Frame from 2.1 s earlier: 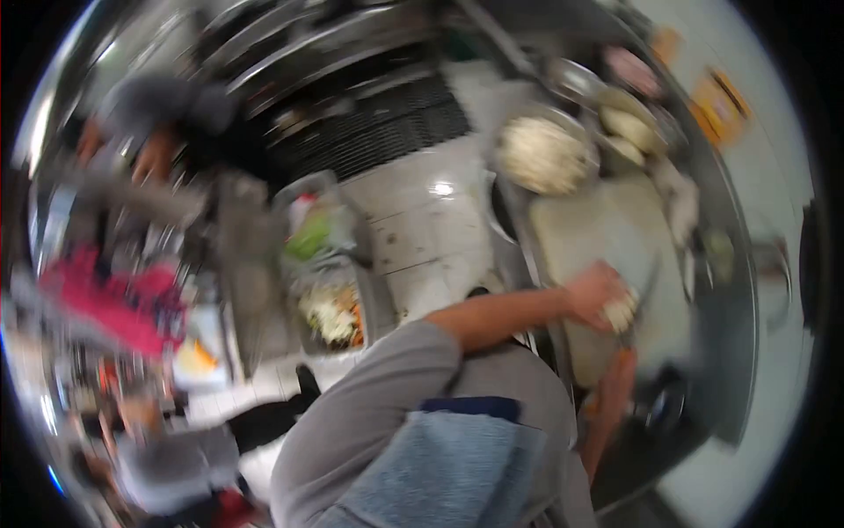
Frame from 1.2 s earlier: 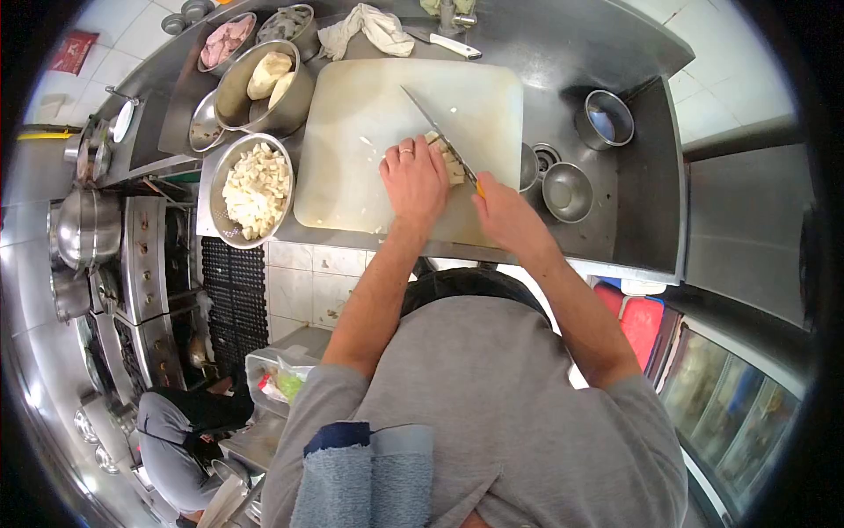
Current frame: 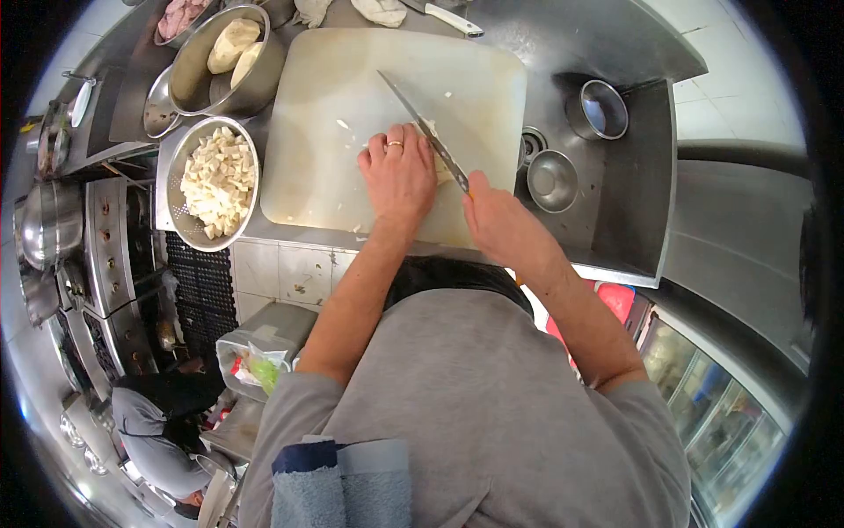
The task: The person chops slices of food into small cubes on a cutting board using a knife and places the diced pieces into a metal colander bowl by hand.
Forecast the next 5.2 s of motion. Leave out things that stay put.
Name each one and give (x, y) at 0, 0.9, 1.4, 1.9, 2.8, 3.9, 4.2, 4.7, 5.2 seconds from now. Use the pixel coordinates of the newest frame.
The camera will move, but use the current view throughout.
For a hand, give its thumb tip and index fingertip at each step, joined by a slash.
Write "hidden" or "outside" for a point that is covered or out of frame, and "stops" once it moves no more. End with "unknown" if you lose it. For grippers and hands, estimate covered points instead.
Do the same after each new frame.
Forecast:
orange-handled chef's knife: (442, 150) (435, 150) (432, 153) (426, 135) (418, 155) (408, 154) (414, 151) (405, 173) (409, 154)
bunch of pale vegetable slices: (435, 153) (437, 154) (436, 152) (431, 155) (433, 149) (429, 149) (420, 160) (425, 156) (416, 161)
left hand: (425, 141)/(409, 130) (416, 144)/(401, 136) (414, 145)/(405, 141) (410, 145)/(403, 137) (405, 149)/(398, 148) (396, 150)/(389, 152) (382, 149)/(380, 148) (384, 152)/(379, 154) (367, 146)/(366, 153)
right hand: (466, 200)/(479, 195) (465, 204)/(477, 199) (454, 202)/(466, 198) (448, 173)/(460, 170) (439, 201)/(451, 196) (429, 193)/(440, 187) (438, 192)/(450, 186) (428, 220)/(437, 210) (433, 191)/(444, 188)

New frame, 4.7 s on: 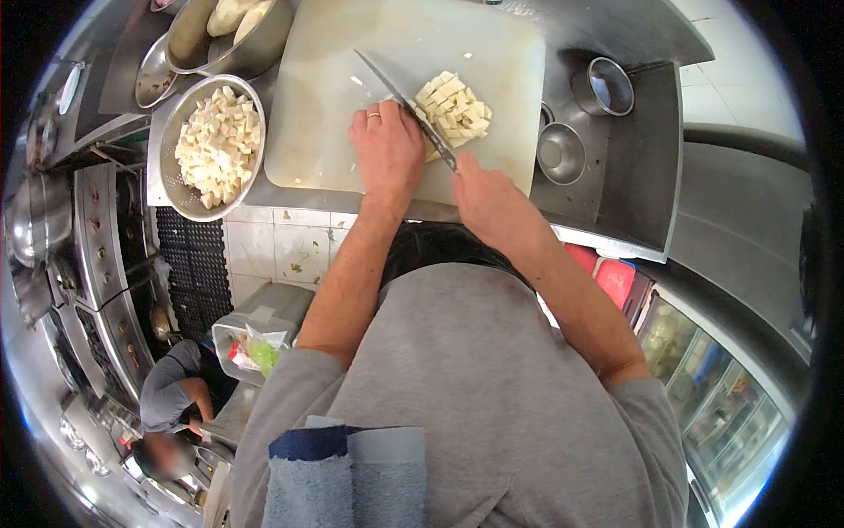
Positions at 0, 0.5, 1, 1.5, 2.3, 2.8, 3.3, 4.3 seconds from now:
orange-handled chef's knife: (429, 129) (436, 108) (429, 126) (418, 135) (427, 103) (421, 122) (432, 123) (439, 124)
left hand: (403, 110)/(397, 113) (386, 103)/(384, 110) (400, 155)/(402, 140) (405, 163)/(403, 139) (397, 163)/(396, 144) (383, 152)/(380, 132) (422, 161)/(420, 141) (422, 145)/(418, 128)
right hand: (454, 179)/(462, 170) (462, 148)/(472, 145) (456, 174)/(469, 166) (445, 182)/(457, 172) (453, 146)/(463, 141) (454, 171)/(466, 167) (465, 172)/(476, 167) (471, 170)/(481, 163)

